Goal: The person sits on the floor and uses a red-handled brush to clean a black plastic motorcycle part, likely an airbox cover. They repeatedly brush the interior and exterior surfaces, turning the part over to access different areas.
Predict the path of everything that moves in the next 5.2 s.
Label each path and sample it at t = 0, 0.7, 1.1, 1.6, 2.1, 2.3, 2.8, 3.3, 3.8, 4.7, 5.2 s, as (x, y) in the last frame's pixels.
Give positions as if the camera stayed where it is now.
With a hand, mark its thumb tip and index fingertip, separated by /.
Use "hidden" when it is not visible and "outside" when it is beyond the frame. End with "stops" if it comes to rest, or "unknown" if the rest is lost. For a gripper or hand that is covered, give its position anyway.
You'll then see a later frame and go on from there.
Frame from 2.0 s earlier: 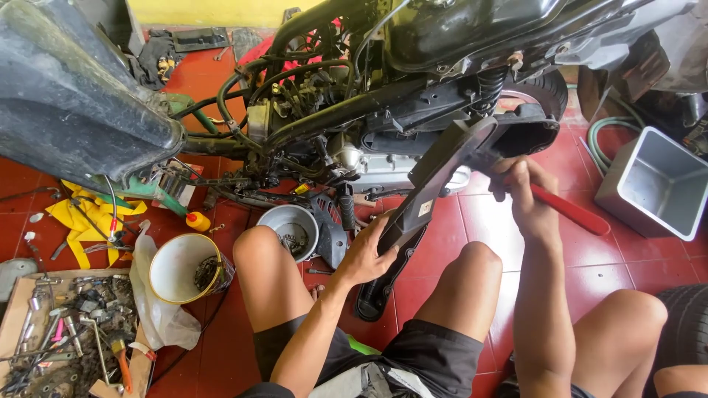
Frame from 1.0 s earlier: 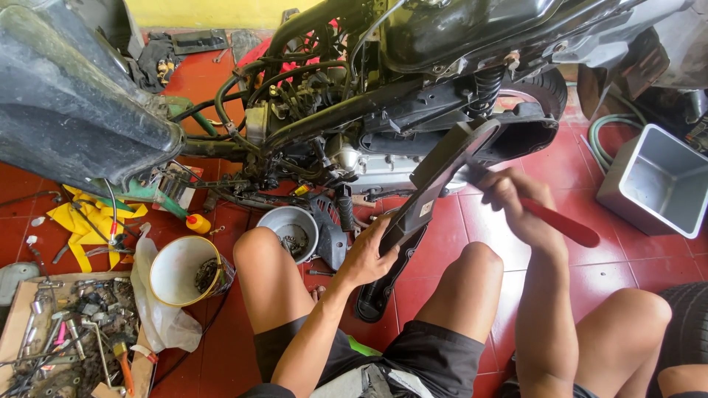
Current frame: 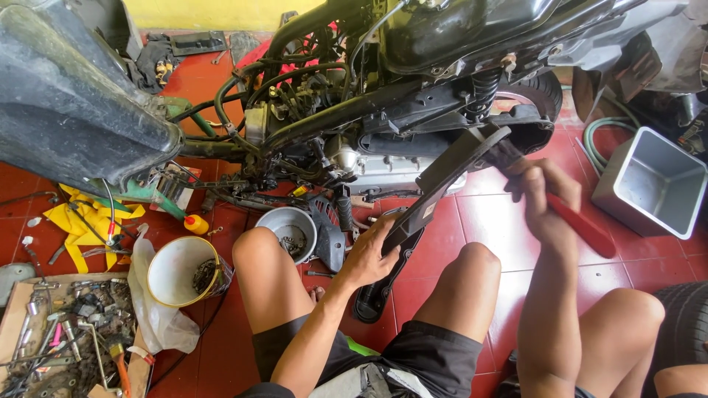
black plastic air filter panel: (437, 188) (435, 185) (436, 187) (437, 186) (427, 181) (420, 178) (419, 177) (402, 187) (412, 187) (438, 187) (436, 188)
red-handled brush: (550, 200) (496, 218) (513, 205) (515, 203) (505, 203) (504, 184) (479, 195) (487, 214) (495, 189) (490, 194) (477, 186)
left hand: (398, 246)/(404, 212) (396, 244)/(405, 209) (396, 245)/(406, 212) (398, 245)/(406, 211) (389, 240)/(396, 208) (388, 239)/(392, 206) (385, 236)/(389, 203) (389, 246)/(385, 200) (390, 251)/(392, 213) (392, 248)/(403, 215) (398, 253)/(404, 221)
right hand: (530, 167)/(510, 173) (466, 193)/(459, 206) (490, 178)/(476, 191) (485, 178)/(472, 193) (474, 178)/(462, 198) (486, 153)/(470, 166) (445, 174)/(441, 189) (457, 199)/(439, 204) (480, 160)/(472, 155) (447, 177)/(443, 170) (452, 174)/(443, 162)

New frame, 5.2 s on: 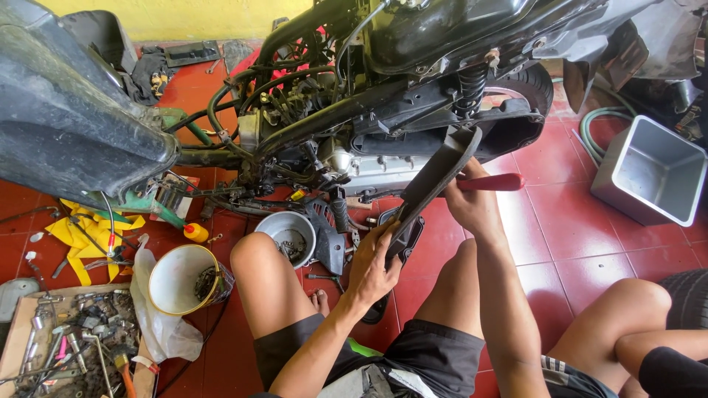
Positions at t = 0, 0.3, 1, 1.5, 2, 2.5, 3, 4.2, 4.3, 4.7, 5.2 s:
black plastic air filter panel: (429, 188) (429, 190) (417, 193) (420, 193) (419, 190) (394, 205) (401, 217) (395, 237) (403, 234) (399, 234) (407, 194)
red-handled brush: (469, 185) (472, 178) (483, 181) (511, 178) (515, 183) (512, 204) (490, 257) (466, 243) (474, 241) (471, 219) (486, 219)
left hand: (394, 255)/(398, 223) (396, 257)/(399, 225) (395, 262)/(392, 225) (397, 260)/(395, 223) (392, 257)/(393, 220) (392, 254)/(377, 216) (384, 217)/(392, 216) (372, 236)/(386, 244) (370, 252)/(391, 274) (391, 236)/(415, 252) (345, 204)/(339, 205)
right hand: (443, 173)/(434, 162) (442, 166)/(436, 169) (450, 182)/(451, 174) (485, 151)/(477, 156) (491, 153)/(475, 169) (533, 181)/(492, 183) (485, 237)/(470, 225) (465, 229)/(451, 210) (473, 205)/(471, 192) (473, 188)/(474, 178) (488, 191)/(501, 192)

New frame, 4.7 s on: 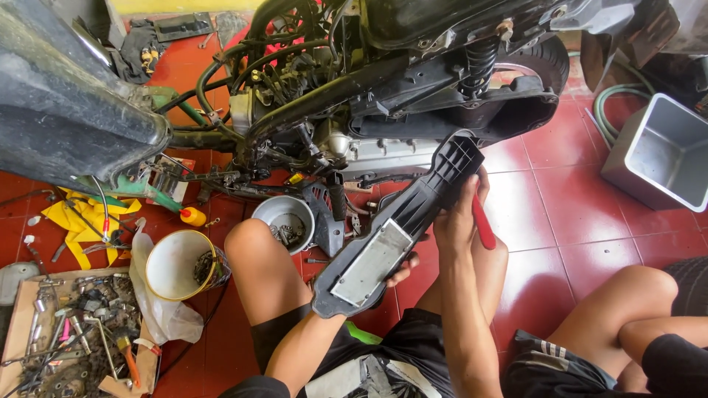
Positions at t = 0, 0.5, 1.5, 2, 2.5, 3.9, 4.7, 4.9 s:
black plastic air filter panel: (400, 224) (410, 182) (400, 188) (393, 193) (389, 204) (383, 213) (387, 208) (389, 204)
red-handled brush: (477, 210) (492, 209) (430, 210) (384, 223) (421, 195) (446, 210) (434, 205) (446, 209)
left hand: (392, 226)/(416, 244) (344, 193)/(338, 194) (357, 182)/(346, 179) (356, 184)/(355, 180) (369, 190)/(361, 183) (381, 201)/(376, 197) stops
right hand: (480, 177)/(482, 166) (496, 180)/(510, 181) (413, 186)/(416, 179) (362, 197)/(365, 186) (407, 172)/(400, 177) (424, 203)/(427, 192) (420, 198)/(420, 196) (422, 196)/(418, 191)

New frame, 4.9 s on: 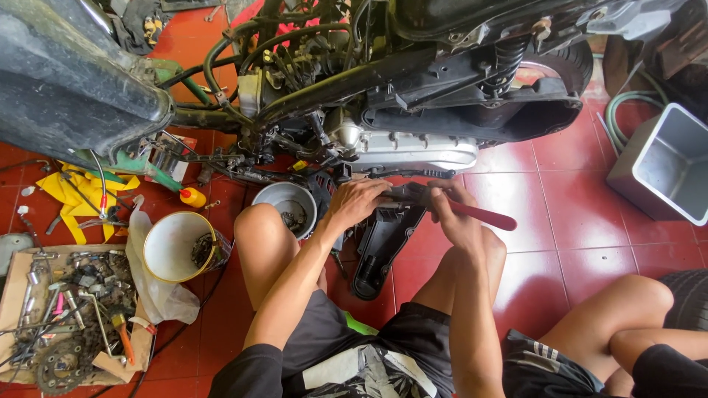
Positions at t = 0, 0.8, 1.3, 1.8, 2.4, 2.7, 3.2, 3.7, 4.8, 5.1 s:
black plastic air filter panel: (396, 198) (394, 202) (390, 203) (395, 202) (442, 184) (437, 186) (440, 193) (441, 194) (436, 189) (435, 192)
red-handled brush: (456, 208) (442, 219) (420, 209) (433, 199) (477, 211) (470, 218) (456, 221) (506, 218) (486, 218) (489, 217)
left hand: (387, 200)/(388, 192) (381, 198)/(387, 192) (388, 200)/(390, 193) (384, 194)/(387, 191) (359, 179)/(366, 175) (352, 186)/(357, 180) (350, 197)/(353, 188) (351, 195)/(354, 187) (341, 200)/(349, 196) (347, 200)/(354, 197)
right hand: (432, 194)/(427, 188) (415, 203)/(415, 195) (400, 212)/(398, 196) (420, 203)/(422, 196) (463, 191)/(471, 184) (448, 196)/(452, 189) (447, 187)/(447, 187) (495, 185)/(478, 180) (474, 183)/(458, 182) (461, 187)/(449, 188)

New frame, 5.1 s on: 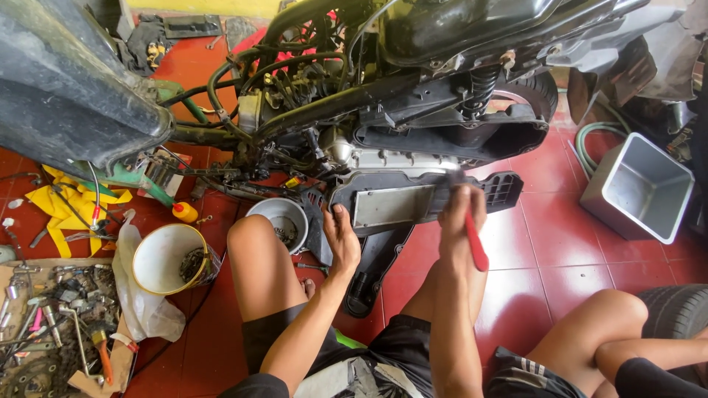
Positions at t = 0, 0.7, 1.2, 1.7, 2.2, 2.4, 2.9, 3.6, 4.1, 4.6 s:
black plastic air filter panel: (420, 200) (414, 196) (419, 200) (422, 193) (393, 191) (396, 192) (403, 189) (409, 191) (411, 193) (397, 192)
red-handled brush: (469, 221) (471, 229) (463, 229) (414, 238) (487, 236) (453, 232) (408, 251) (375, 259) (400, 241) (405, 229)
left hand: (338, 207)/(344, 205) (330, 206)/(338, 203) (336, 207)/(342, 204) (337, 203)/(342, 200) (302, 188)/(311, 185) (300, 195)/(308, 192) (301, 196)/(309, 195) (312, 205)/(319, 203) (320, 212)/(323, 206) (326, 196)/(328, 188)
right hand: (443, 193)/(432, 195) (450, 194)/(438, 197) (447, 192)/(438, 196) (392, 215)/(383, 216) (493, 218)/(475, 208) (439, 209)/(438, 197) (394, 236)/(399, 225) (355, 242)/(353, 235) (377, 227)/(369, 217) (383, 212)/(390, 198)

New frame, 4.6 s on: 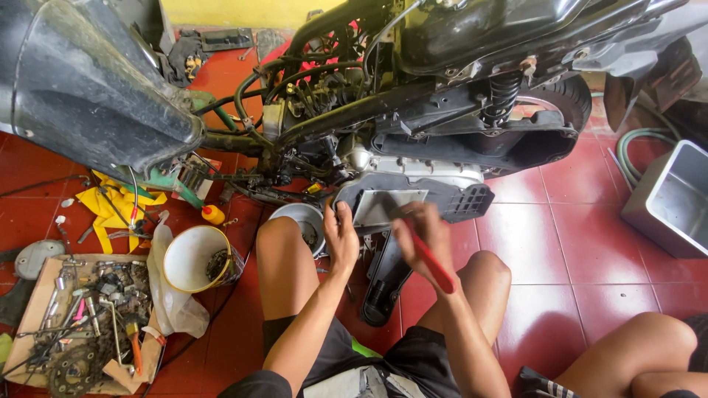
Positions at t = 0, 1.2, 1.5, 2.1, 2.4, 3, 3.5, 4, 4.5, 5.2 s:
black plastic air filter panel: (412, 202) (394, 198) (394, 205) (397, 210) (401, 206) (408, 206) (412, 212) (429, 196) (421, 186) (414, 199)
red-handled brush: (416, 240) (424, 243) (431, 238) (435, 242) (425, 246) (426, 245) (452, 222) (410, 238) (427, 223) (402, 231)
left hand: (340, 205)/(343, 196) (389, 186)/(387, 189) (389, 187)/(388, 193) (399, 191)/(395, 200) (401, 187)/(400, 190) (399, 187)/(397, 191) (387, 176)/(390, 179) (344, 172)/(352, 172) (335, 176)/(344, 179) (345, 175)/(351, 177)
right hand: (394, 222)/(402, 209) (409, 210)/(402, 210) (417, 206)/(410, 211) (409, 222)/(400, 222) (407, 218)/(402, 221) (403, 214)/(400, 222) (423, 212)/(417, 214) (386, 216)/(385, 225) (415, 199)/(405, 203) (381, 204)/(379, 210)

